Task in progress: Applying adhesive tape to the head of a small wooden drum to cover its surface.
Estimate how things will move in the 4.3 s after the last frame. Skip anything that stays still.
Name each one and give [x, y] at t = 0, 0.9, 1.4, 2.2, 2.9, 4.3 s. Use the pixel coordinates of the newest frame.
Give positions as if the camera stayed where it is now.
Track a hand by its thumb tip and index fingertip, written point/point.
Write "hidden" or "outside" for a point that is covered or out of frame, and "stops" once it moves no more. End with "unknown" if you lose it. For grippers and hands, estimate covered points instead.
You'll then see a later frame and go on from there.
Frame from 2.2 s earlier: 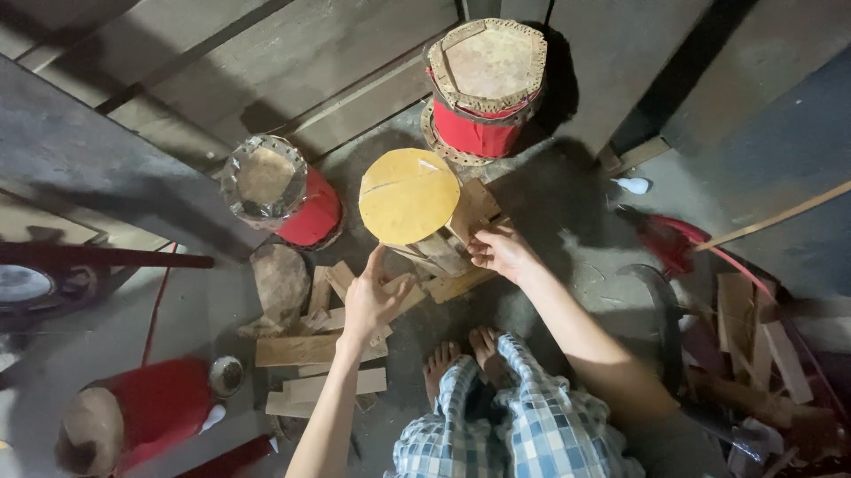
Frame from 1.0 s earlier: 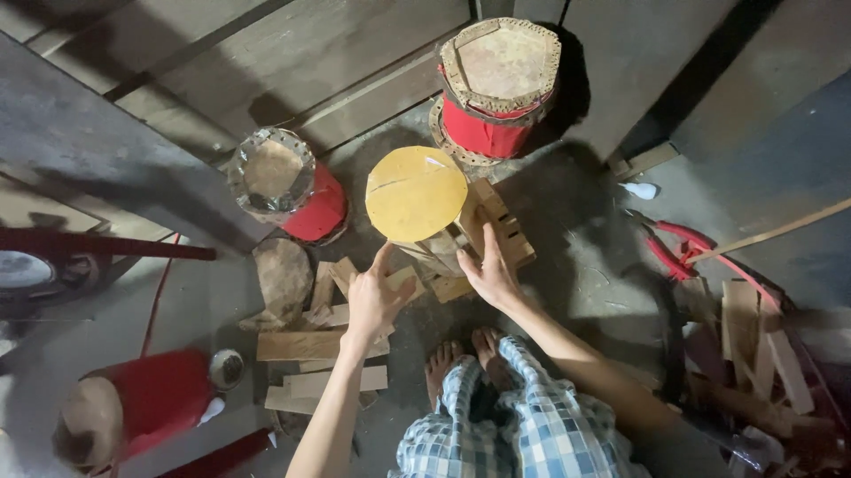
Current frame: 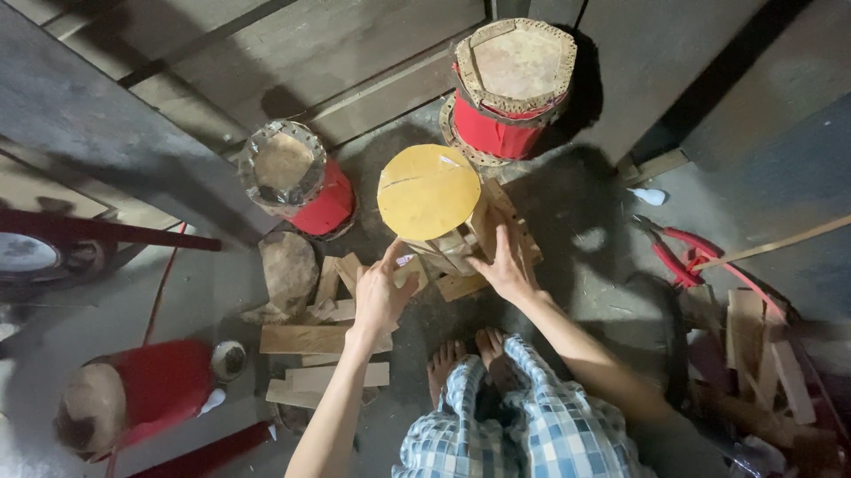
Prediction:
left hand: [414, 279]/[399, 232] [420, 277]/[401, 228] [419, 277]/[399, 230] [414, 276]/[402, 234] [415, 277]/[400, 243] [431, 275]/[405, 271]
right hand: [466, 259]/[497, 227] [452, 270]/[477, 229] [453, 255]/[481, 208] [440, 253]/[470, 183] [419, 248]/[390, 180] [440, 248]/[392, 185]

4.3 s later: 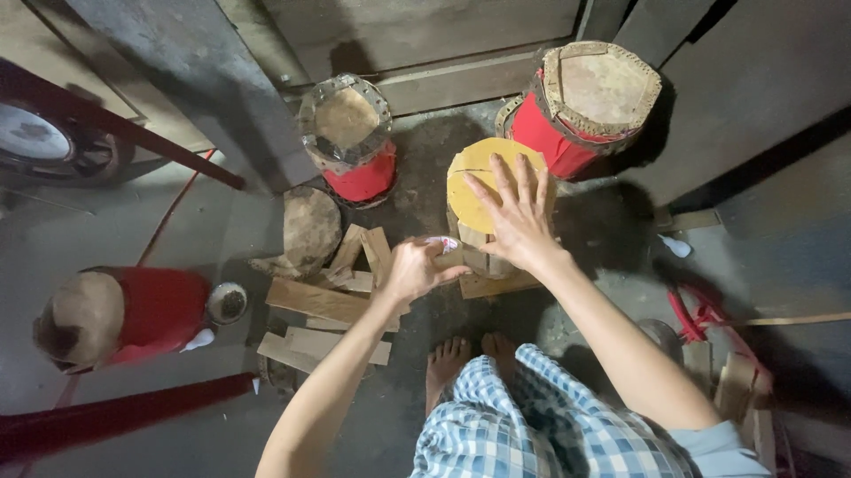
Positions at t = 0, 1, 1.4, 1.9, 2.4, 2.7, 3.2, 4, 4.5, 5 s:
roll of clear adhesive tape: [440, 251] [425, 251] [425, 259] [424, 257] [413, 257] [408, 257] [393, 239] [401, 235] [409, 210] [422, 194]
left hand: [468, 272]/[442, 261] [453, 274]/[436, 260] [435, 279]/[415, 267] [439, 279]/[426, 267] [431, 274]/[422, 262] [437, 268]/[421, 269] [430, 256]/[395, 252] [433, 250]/[406, 241] [439, 224]/[419, 211] [446, 215]/[422, 203]

